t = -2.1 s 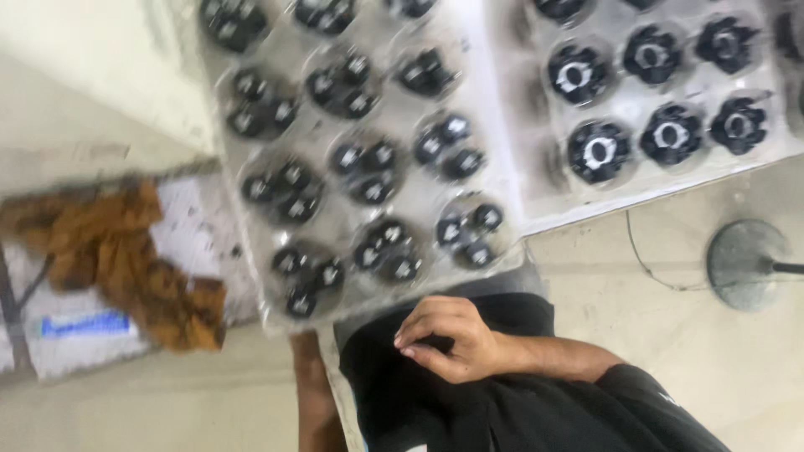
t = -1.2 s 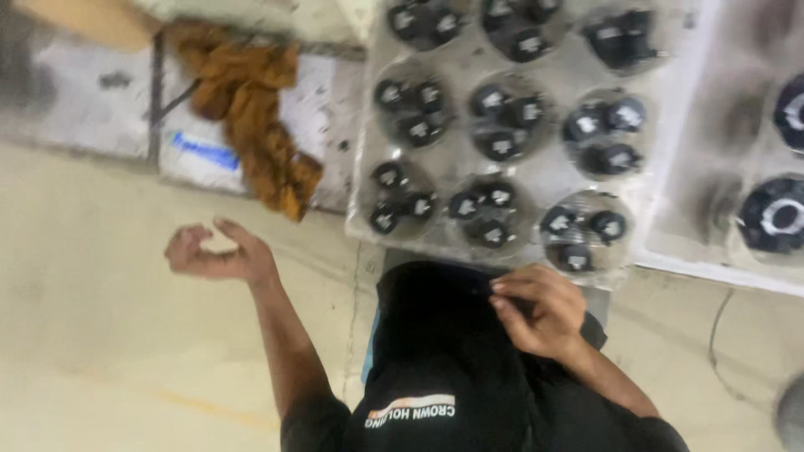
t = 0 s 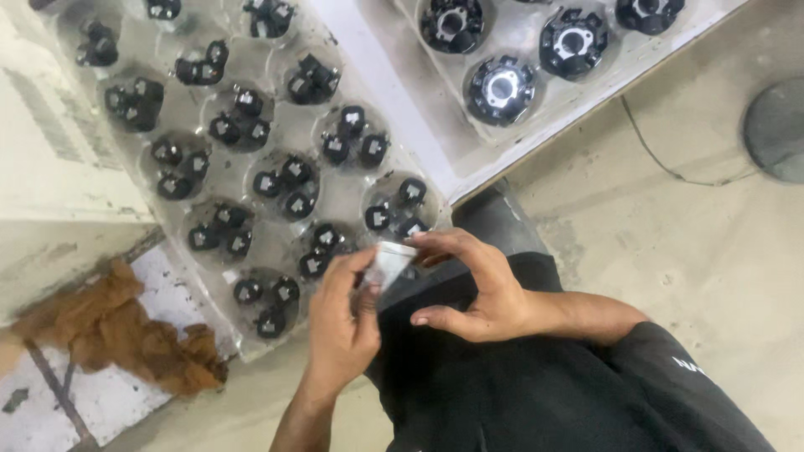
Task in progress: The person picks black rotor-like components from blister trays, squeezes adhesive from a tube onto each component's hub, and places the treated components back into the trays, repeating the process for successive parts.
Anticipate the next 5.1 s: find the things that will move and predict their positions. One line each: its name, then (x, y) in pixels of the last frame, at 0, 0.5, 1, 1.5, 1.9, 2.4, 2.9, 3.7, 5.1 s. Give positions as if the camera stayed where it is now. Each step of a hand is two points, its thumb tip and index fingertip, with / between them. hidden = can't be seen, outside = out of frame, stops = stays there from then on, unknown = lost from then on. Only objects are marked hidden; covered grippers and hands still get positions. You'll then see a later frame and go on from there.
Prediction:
white and blue adhesive tube: (389, 265) (430, 51) outside outside outside hidden hidden hidden hidden
left hand: (370, 281)/(367, 254) (421, 59)/outside outside outside outside unknown
right hand: (421, 314)/(422, 234) (430, 76)/(404, 83) outside outside outside unknown

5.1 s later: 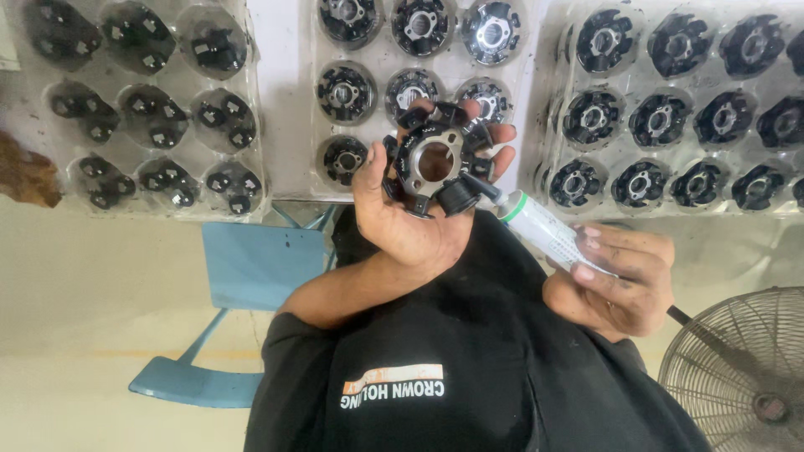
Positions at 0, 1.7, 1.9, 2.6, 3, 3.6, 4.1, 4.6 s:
white and blue adhesive tube: (546, 232) (609, 154) (615, 148) (567, 204) (559, 211) (560, 220) (563, 215) (557, 202)
black rotor with metal hub: (435, 161) outside stops
black rotor with metal hub: hidden hidden hidden (498, 85) (502, 117) (498, 115) (479, 115) (470, 122)
left hand: (370, 149)/(429, 125) outside unknown
right hand: (536, 278)/(585, 265) (627, 165)/(627, 156) (632, 162)/(631, 151) (569, 203)/(612, 226) (571, 223)/(595, 241) (572, 240)/(597, 247) (579, 234)/(605, 245) (566, 221)/(593, 232)

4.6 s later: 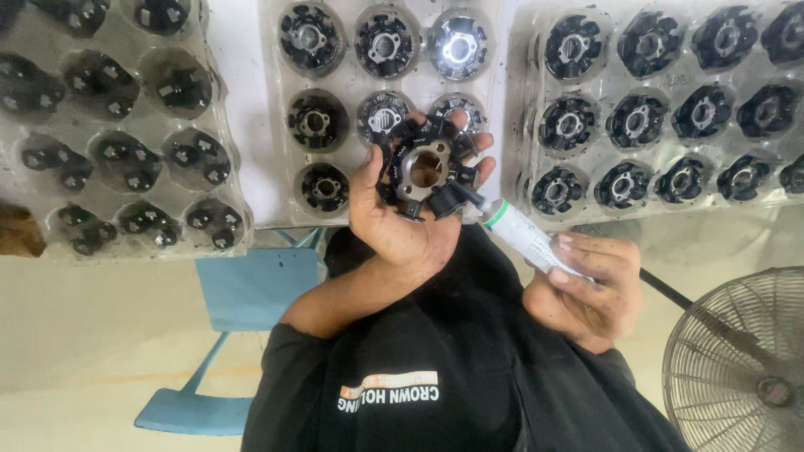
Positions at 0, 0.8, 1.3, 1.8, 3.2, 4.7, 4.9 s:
white and blue adhesive tube: (525, 239) (524, 231) (544, 203) (538, 186) (357, 276) (344, 317) (343, 316)
black rotor with metal hub: hidden hidden hidden hidden (307, 143) (327, 206) (324, 206)
left hand: (366, 154)/(424, 123) (369, 132)/(425, 108) unknown
right hand: (536, 256)/(561, 271) (546, 247)/(561, 261) (550, 207)/(580, 221) (540, 192)/(567, 196) (363, 280)/(388, 298) (358, 343)/(370, 351) (354, 343)/(370, 348)

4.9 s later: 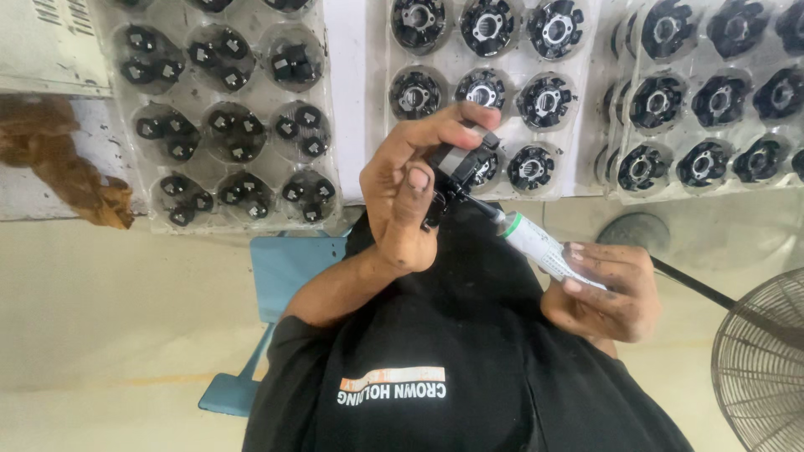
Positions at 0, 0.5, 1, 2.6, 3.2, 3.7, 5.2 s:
white and blue adhesive tube: (540, 249) (547, 244) (535, 239) (591, 209) (727, 173) (756, 125) outside
black rotor with metal hub: (455, 171) (442, 167) (432, 169) outside outside outside hidden
black rotor with metal hub: outside outside outside outside outside (635, 150) (671, 158)
left hand: (414, 172)/(465, 147) (384, 145)/(431, 119) (381, 138)/(429, 119) outside outside outside/(801, 88) outside
right hand: (551, 274)/(578, 275) (566, 291)/(587, 273) (564, 272)/(583, 270) (595, 222)/(614, 217) (741, 189)/(739, 175) (772, 138)/(781, 128) outside

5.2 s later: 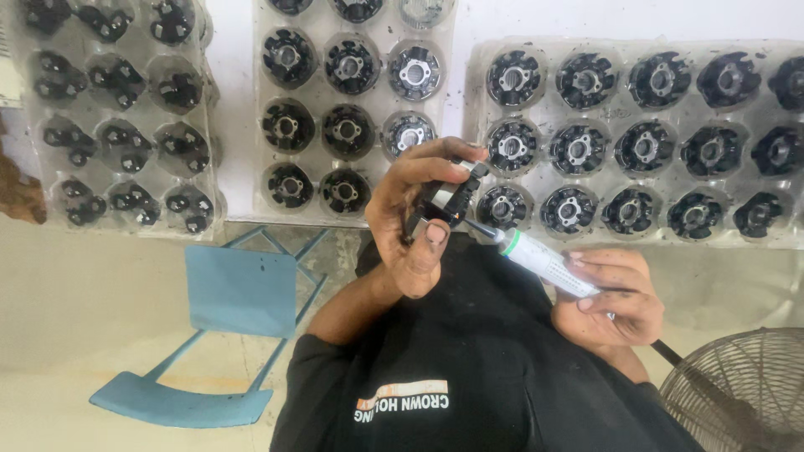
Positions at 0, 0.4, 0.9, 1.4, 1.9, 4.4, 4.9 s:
white and blue adhesive tube: (548, 265) (538, 265) (538, 265) (526, 256) (524, 250) (593, 210) (542, 227)
black rotor with metal hub: (445, 198) (445, 198) (438, 194) (429, 187) (430, 191) hidden outside
left hand: (440, 226)/(458, 170) (449, 219)/(461, 174) (437, 207)/(451, 169) (378, 185)/(413, 147) (385, 186)/(426, 155) unknown
right hand: (554, 266)/(592, 293) (537, 293)/(574, 305) (545, 283)/(577, 303) (538, 266)/(568, 292) (544, 257)/(569, 289) (596, 225)/(624, 234) (543, 237)/(589, 247)

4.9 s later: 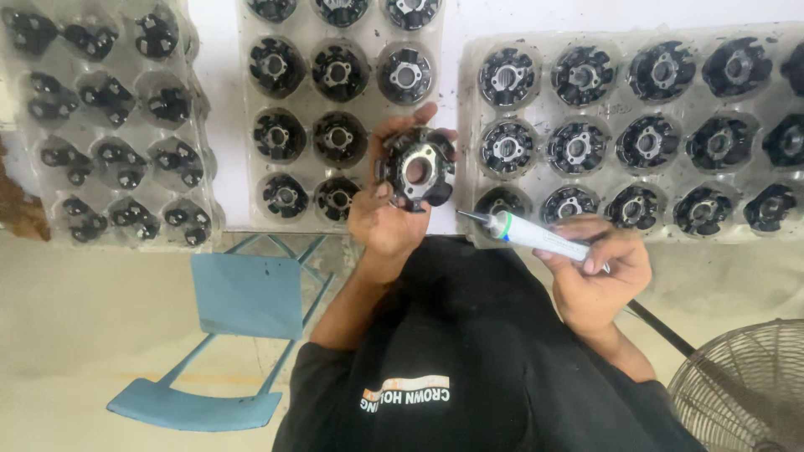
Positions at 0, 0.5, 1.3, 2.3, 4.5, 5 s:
white and blue adhesive tube: (540, 239) (536, 285) (522, 287) (535, 289) hidden hidden
black rotor with metal hub: (418, 169) (436, 226) (436, 221) (434, 222) hidden outside
left hand: (379, 185)/(409, 127) (410, 263)/(441, 215) (399, 245)/(431, 211) (382, 212)/(422, 187) (343, 205)/(324, 205) (345, 192)/(325, 193)
right hand: (542, 248)/(590, 259) (543, 290)/(579, 320) (538, 302)/(565, 328) (549, 308)/(575, 340) unknown

